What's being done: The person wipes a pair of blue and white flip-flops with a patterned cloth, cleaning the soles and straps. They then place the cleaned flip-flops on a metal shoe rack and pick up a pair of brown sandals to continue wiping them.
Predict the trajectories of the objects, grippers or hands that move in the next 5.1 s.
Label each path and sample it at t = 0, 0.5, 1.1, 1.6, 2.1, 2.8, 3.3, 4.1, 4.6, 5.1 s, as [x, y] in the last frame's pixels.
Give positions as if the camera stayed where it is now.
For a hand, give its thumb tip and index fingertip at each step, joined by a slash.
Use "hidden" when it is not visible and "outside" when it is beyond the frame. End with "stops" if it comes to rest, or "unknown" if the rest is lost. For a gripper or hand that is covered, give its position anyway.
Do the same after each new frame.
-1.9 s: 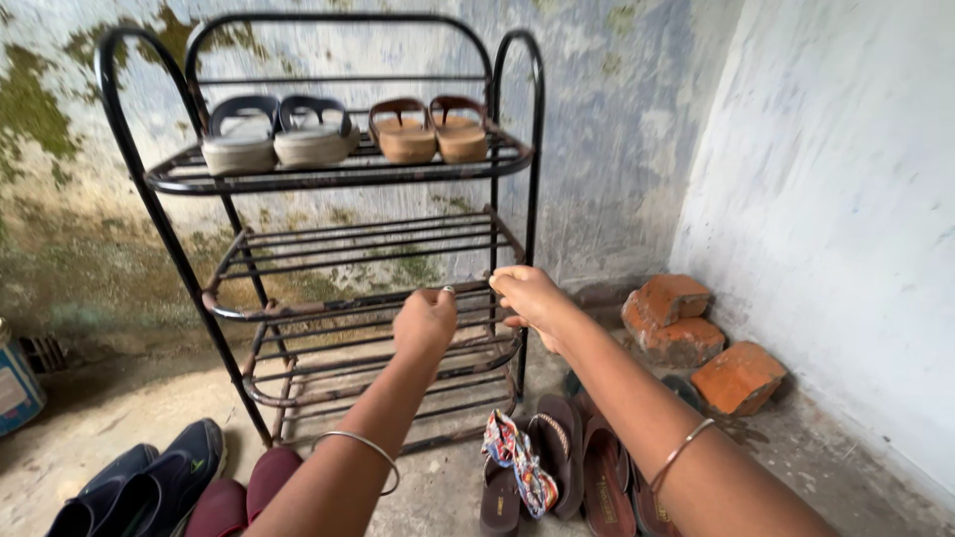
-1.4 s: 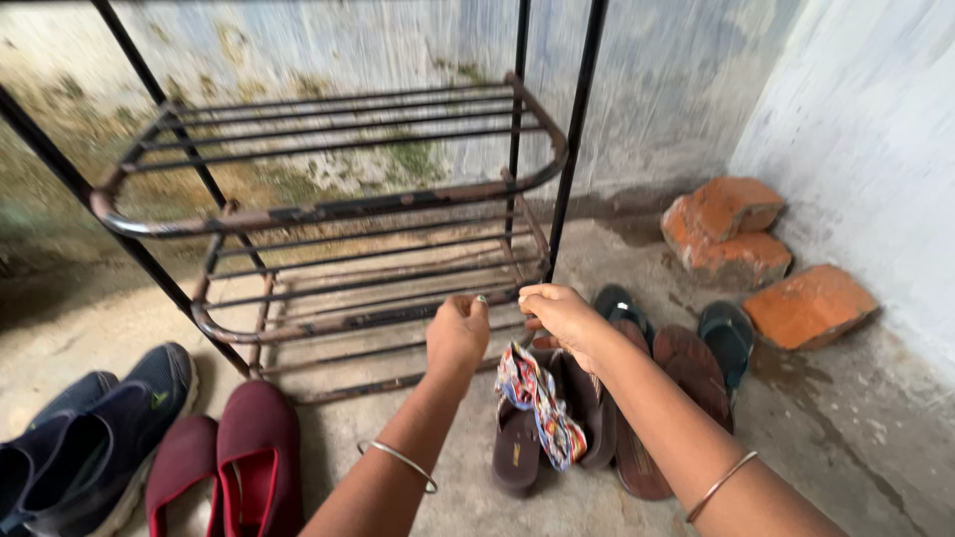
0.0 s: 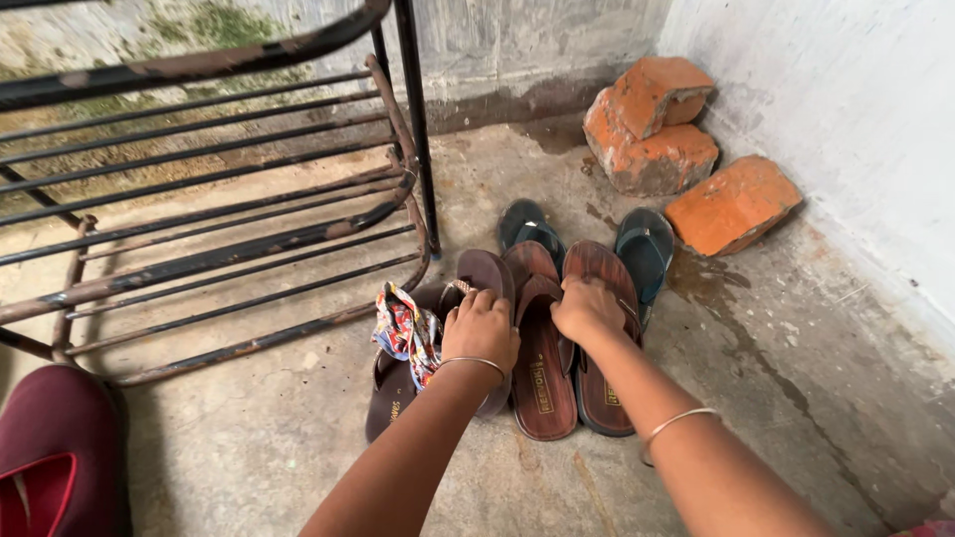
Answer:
reddish-brown sandal with gold label: [539, 343] [549, 338] [616, 322] [484, 381] [267, 438] [190, 445] [242, 418] outside outside outside
reddish-brown sandal with gold label: [604, 340] [611, 327] [686, 360] [565, 453] [252, 510] [175, 510] outside stops
dark brown flip-flop with braided strap: [486, 321] [489, 314] [510, 354] [515, 349] stops
left hand: [513, 331]/[504, 306] [514, 345]/[506, 312] [539, 334]/[522, 302] [488, 308]/[432, 276] [291, 353]/[245, 339] [248, 369]/[227, 387] [300, 334]/[281, 338] [131, 233]/[153, 248] outside outside
right hand: [554, 308]/[566, 284] [571, 311]/[582, 288] [653, 273]/[665, 262] [513, 296]/[514, 279] [337, 370]/[329, 342] [313, 373]/[314, 346] [427, 344]/[429, 319] unknown

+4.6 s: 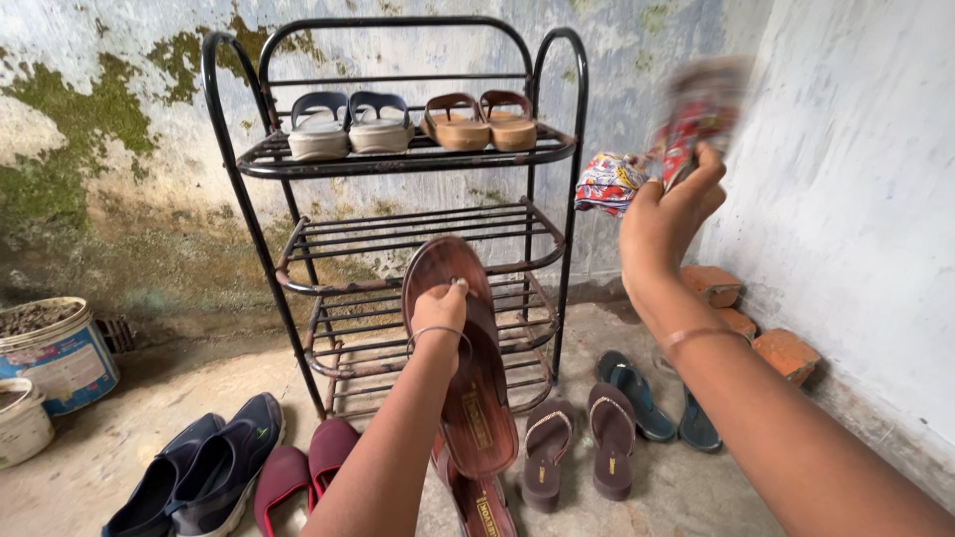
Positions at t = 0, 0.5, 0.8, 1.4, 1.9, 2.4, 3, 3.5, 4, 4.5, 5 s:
colorful patterned cloth: [671, 149] [643, 165] [530, 265] [617, 182] [588, 192] [581, 222] [616, 201] [597, 203] [597, 209] [590, 189] [624, 176]
reddish-brown sandal with gold label: [464, 358] [460, 348] [459, 338] [487, 356] [490, 355] [463, 344] [463, 340] [455, 334] [416, 315] [420, 315] [421, 322]
left hand: [461, 284]/[460, 291] [448, 286]/[451, 297] [448, 274]/[454, 287] [489, 293]/[483, 302] [477, 294]/[479, 304] [436, 289]/[446, 302] [440, 287]/[452, 301] [422, 277]/[445, 299] [392, 273]/[398, 277] [386, 267]/[395, 278] [403, 264]/[410, 289]
right hand: [641, 186]/[661, 165] [610, 206]/[640, 173] [561, 249]/[547, 244] [643, 201]/[646, 172] [630, 203]/[614, 180] [615, 227]/[595, 212] [608, 215]/[612, 187] [579, 226]/[583, 195] [598, 232]/[614, 189] [591, 237]/[587, 202] [621, 217]/[639, 173]

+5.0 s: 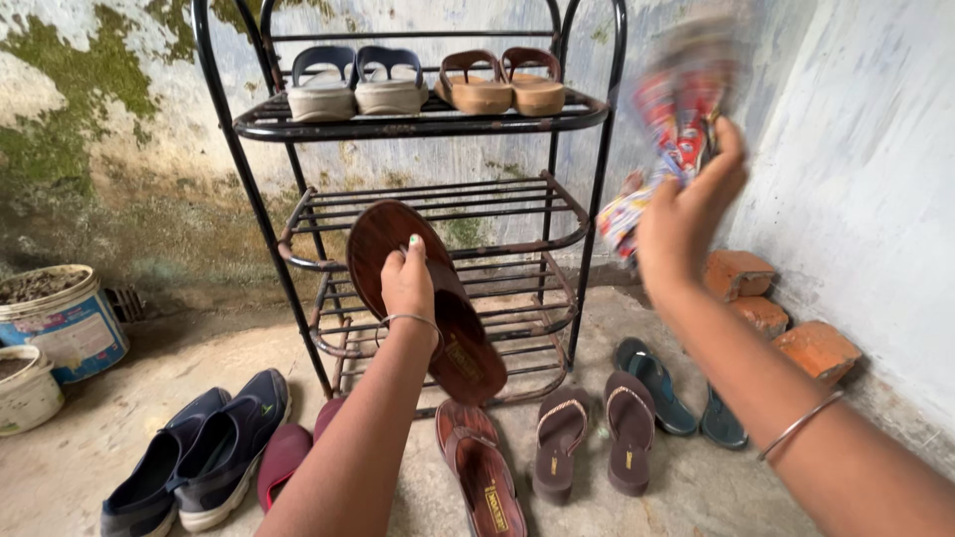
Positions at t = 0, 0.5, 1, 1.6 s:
colorful patterned cloth: [675, 142] [688, 137] [650, 153] [628, 179]
reddish-brown sandal with gold label: [433, 303] [457, 305] [468, 327] [444, 318]
left hand: [415, 239]/[422, 267] [463, 241]/[474, 268] [446, 238]/[474, 284] [401, 236]/[429, 281]
right hand: [664, 192]/[691, 139] [686, 168]/[697, 124] [649, 179]/[654, 144] [603, 220]/[621, 171]

